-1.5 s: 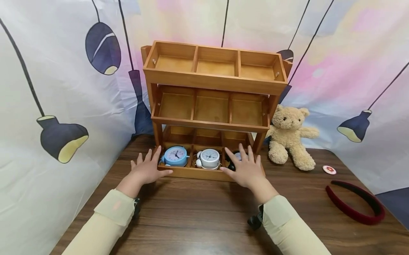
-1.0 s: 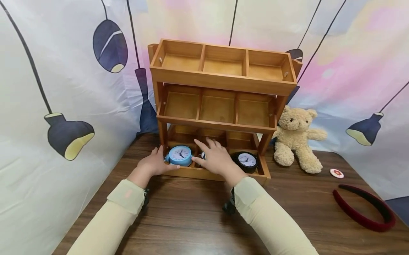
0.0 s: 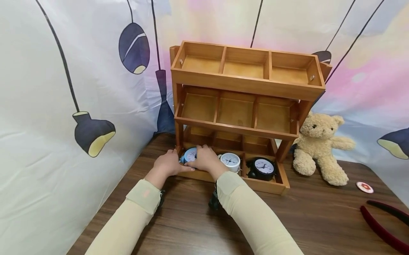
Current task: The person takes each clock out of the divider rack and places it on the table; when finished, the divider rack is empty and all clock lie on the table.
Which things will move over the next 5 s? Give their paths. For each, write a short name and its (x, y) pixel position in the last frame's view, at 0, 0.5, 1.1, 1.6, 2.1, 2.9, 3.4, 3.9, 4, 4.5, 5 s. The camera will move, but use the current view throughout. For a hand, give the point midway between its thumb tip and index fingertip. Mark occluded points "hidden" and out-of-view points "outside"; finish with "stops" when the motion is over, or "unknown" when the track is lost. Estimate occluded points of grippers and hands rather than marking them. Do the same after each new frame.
blue alarm clock: (190, 156) (191, 157) (193, 149) (198, 153) (195, 182) (180, 200) (181, 199) (185, 198) stops
right hand: (186, 156) (185, 155) (187, 147) (191, 149) (186, 179) (171, 195) (172, 196) (176, 182) (182, 177) (216, 154) (224, 158)

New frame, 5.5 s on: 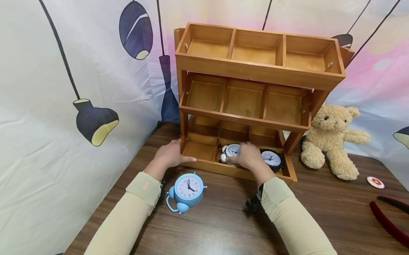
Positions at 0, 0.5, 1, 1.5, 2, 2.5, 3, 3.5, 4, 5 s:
white alarm clock: (233, 152) (233, 151) (235, 148) (237, 151) (237, 167) (238, 185) (237, 193) stops
right hand: (229, 154) (229, 151) (229, 146) (232, 148) (231, 166) (232, 184) (230, 192) (230, 192) (240, 168) (264, 154)

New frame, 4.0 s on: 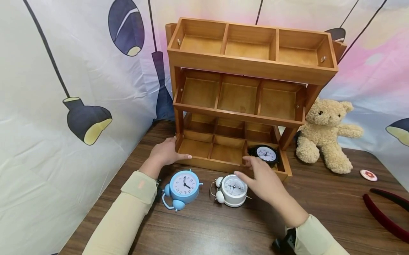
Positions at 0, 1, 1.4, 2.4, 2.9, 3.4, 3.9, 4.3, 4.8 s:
right hand: (235, 165) (259, 150) (259, 151) (258, 156) (258, 155) (258, 152) (260, 151) stops

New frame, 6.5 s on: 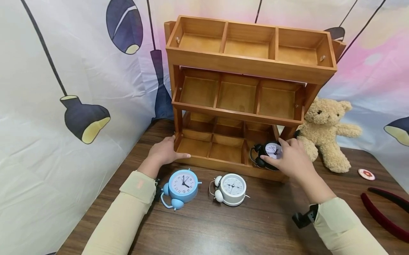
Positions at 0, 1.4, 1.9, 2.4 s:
black alarm clock: (272, 154) (282, 191) (284, 195) (285, 196)
right hand: (266, 147) (278, 185) (279, 191) (279, 192)

